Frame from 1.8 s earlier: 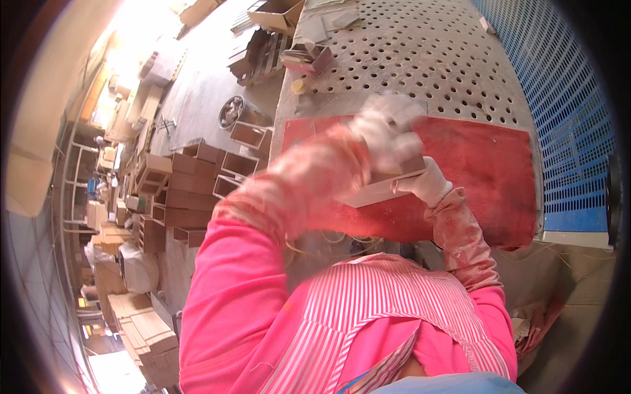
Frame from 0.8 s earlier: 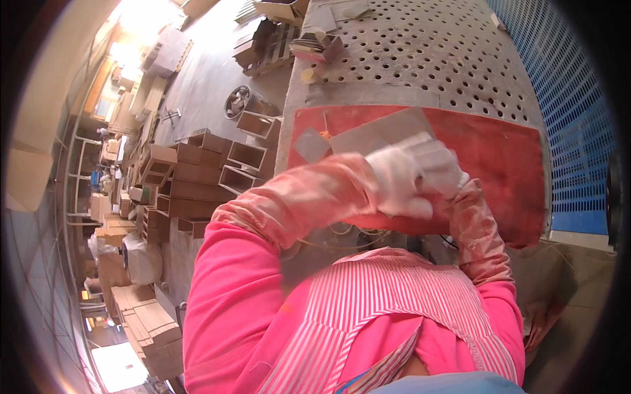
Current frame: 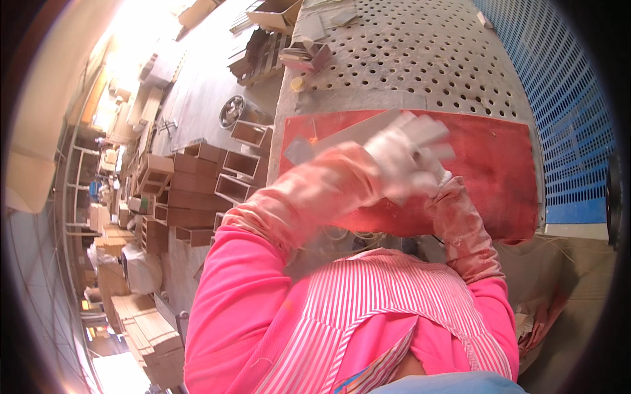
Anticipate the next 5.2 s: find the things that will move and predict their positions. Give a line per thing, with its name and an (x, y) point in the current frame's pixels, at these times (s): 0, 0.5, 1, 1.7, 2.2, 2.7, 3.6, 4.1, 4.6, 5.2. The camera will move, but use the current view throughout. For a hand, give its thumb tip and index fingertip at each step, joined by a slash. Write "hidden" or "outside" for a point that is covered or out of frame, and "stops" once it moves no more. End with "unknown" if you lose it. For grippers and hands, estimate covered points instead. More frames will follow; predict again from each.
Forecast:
brown wooden box with two window openings: (353, 138) (382, 155) (377, 162) (381, 185) (367, 157) (371, 164) (368, 158) (378, 181) (376, 166) (379, 180)
gray square sanding sponge: hidden (334, 151) (336, 177) (400, 135) hidden hidden hidden hidden (351, 134) (394, 160)
left hand: (424, 172)/(436, 147) (343, 135)/(332, 117) (331, 144)/(333, 152) (418, 112)/(408, 89) (411, 209)/(416, 176) (404, 168)/(407, 142) (425, 211)/(432, 183) (414, 128)/(410, 108) (359, 113)/(356, 97) (410, 140)/(408, 118)
right hand: (397, 178)/(393, 170) (400, 179)/(397, 172) (396, 151)/(394, 161) (385, 219)/(384, 211) (389, 208)/(386, 198) (388, 218)/(386, 206) (392, 210)/(391, 196) (383, 217)/(382, 212) (389, 216)/(388, 210) (388, 208)/(383, 209)

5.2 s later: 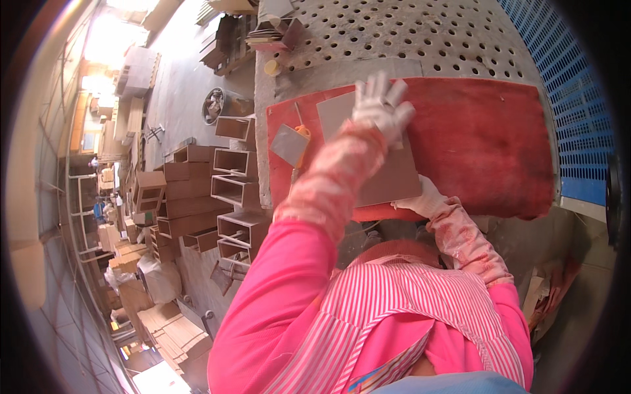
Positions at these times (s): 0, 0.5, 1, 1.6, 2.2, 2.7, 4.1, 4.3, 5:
brown wooden box with two window openings: (380, 163) (364, 138) (376, 148) (359, 155) (355, 134) (367, 171) (376, 163) (345, 142) (388, 145)
gray square sanding sponge: (394, 140) hidden hidden (322, 167) (354, 159) (381, 152) (401, 126) (383, 134) (332, 156)
left hand: (409, 115)/(404, 89) (412, 210)/(422, 179) (392, 135)/(383, 118) (317, 132)/(306, 120) (439, 160)/(453, 126) (432, 132)/(441, 95) (427, 111)/(422, 89) (393, 192)/(411, 151) (303, 131)/(300, 133)
right hand: (393, 193)/(388, 194) (395, 189)/(390, 181) (394, 199)/(392, 193) (383, 134)/(374, 132) (387, 174)/(378, 143) (381, 167)/(374, 147) (384, 177)/(379, 164) (384, 171)/(378, 160) (472, 116)/(462, 125)

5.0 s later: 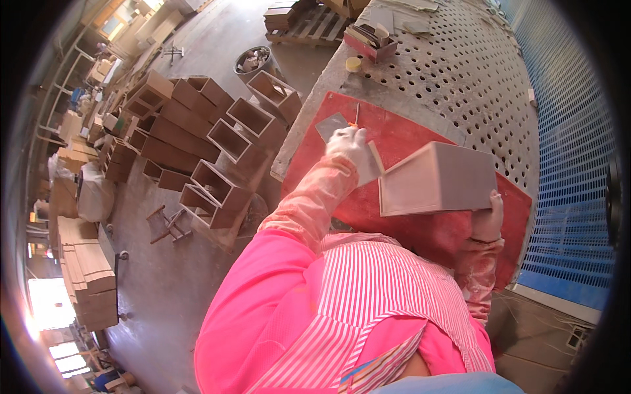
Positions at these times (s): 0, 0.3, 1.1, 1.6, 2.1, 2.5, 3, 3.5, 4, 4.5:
brown wooden box with two window openings: (436, 179) (451, 181) (471, 189) (470, 191) (462, 157) (471, 159) (478, 176) (478, 176) (470, 161) (485, 175)
orange air blow gun: (354, 125) (354, 125) (364, 153) (382, 179) (368, 128) (456, 179) (477, 157) (492, 139) (464, 127) (366, 130)
left hand: (361, 129)/(351, 129) (351, 168)/(339, 142) (365, 164)/(359, 137) (381, 191)/(382, 184) (376, 144)/(376, 133) (440, 185)/(438, 170) (480, 143)/(462, 127) (484, 147)/(471, 126) (451, 133)/(437, 119) (372, 145)/(360, 152)
right hand: (494, 192)/(485, 194) (511, 203)/(506, 209) (502, 219)/(500, 225) (501, 220)/(500, 223) (485, 164)/(482, 163) (482, 208)/(479, 193) (486, 224)/(502, 206) (490, 224)/(502, 210) (481, 174)/(483, 168) (506, 198)/(497, 187)

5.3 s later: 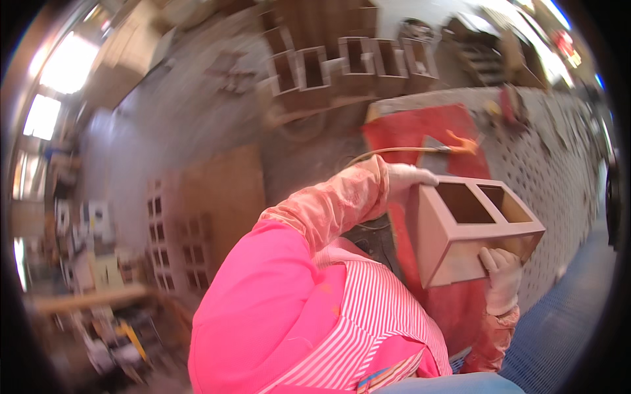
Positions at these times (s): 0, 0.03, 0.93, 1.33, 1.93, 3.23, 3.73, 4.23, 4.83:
brown wooden box with two window openings: (475, 227) (469, 225) (201, 216) (191, 202) (193, 195) (186, 202) (186, 202) (186, 202) hidden
left hand: (442, 179)/(442, 191) (427, 185)/(428, 197) (232, 241)/(237, 241) (216, 222)/(219, 226) (340, 291)/(351, 298) (241, 287)/(246, 291) (240, 231)/(239, 231) (271, 191)/(273, 184) (293, 110)/(288, 99)
right hand: (487, 270)/(483, 252) (489, 261)/(483, 244) (235, 235)/(241, 233) (225, 204)/(229, 206) (210, 192)/(216, 193) (287, 184)/(293, 177) (379, 185)/(398, 173) (422, 167)/(450, 164) (428, 184)/(452, 179)

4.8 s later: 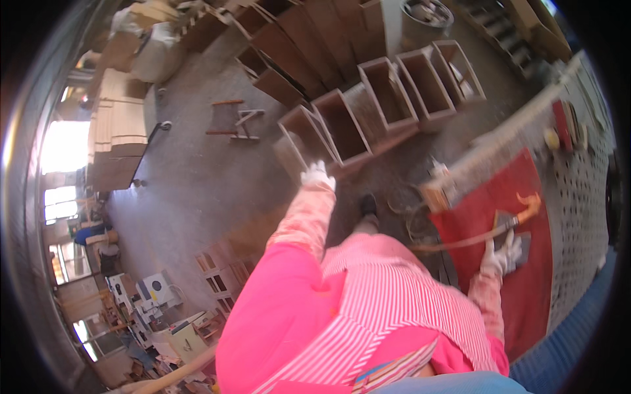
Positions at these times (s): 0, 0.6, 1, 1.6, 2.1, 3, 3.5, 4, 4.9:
brown wooden box with two window openings: (307, 140) (299, 152) (289, 193) (525, 258) (518, 318) (505, 302) (545, 307) (547, 311) (577, 325)
left hand: (333, 179)/(321, 163) (311, 180)/(307, 176) (260, 193)/(255, 200) (504, 254)/(516, 243) (473, 319)/(482, 309) (479, 342)/(504, 326) (534, 295)/(537, 287) (538, 295)/(541, 295) unknown
right hand: (490, 238)/(512, 229) (496, 243)/(516, 232) (492, 233)/(518, 222) (526, 331)/(528, 313) (502, 348)/(514, 324) (485, 335)/(490, 319) (532, 333)/(542, 309) (538, 333)/(549, 308) (561, 345)/(571, 340)

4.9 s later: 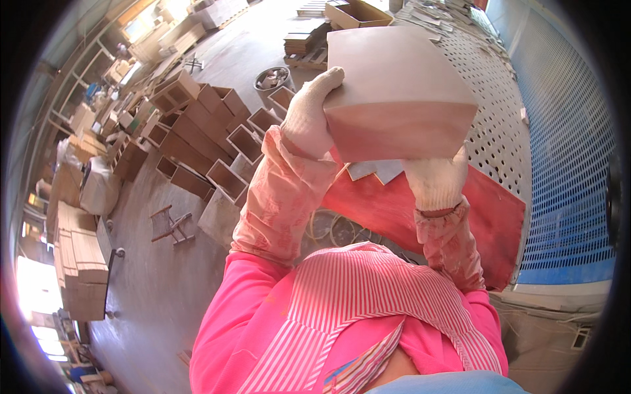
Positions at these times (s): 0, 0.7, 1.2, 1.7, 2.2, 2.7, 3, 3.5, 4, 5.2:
brown wooden box with two window openings: (399, 94) (406, 119) (415, 137) (445, 156) (468, 189) (446, 202) (450, 196) (455, 189) (455, 187) (432, 191)
gray square sanding sponge: (361, 169) (361, 169) (361, 169) (361, 169) (361, 169) (353, 148) (393, 159) (486, 214) (506, 211) (452, 211)
left hand: (331, 71)/(353, 76) (432, 99)/(417, 59) (360, 99)/(356, 95) (350, 177)/(349, 166) (375, 175)/(374, 156) (343, 143)/(344, 139) (381, 131)/(382, 140) (447, 214)/(461, 183) (453, 210)/(458, 180) (442, 216)/(450, 209)
right hand: (451, 131)/(436, 108) (465, 166)/(457, 145) (453, 176)/(445, 157) (455, 198)/(453, 194) (502, 221)/(497, 213) (486, 201)/(473, 198) (485, 177)/(494, 161) (481, 226)/(491, 211) (501, 222)/(509, 202) (473, 181)/(465, 173)

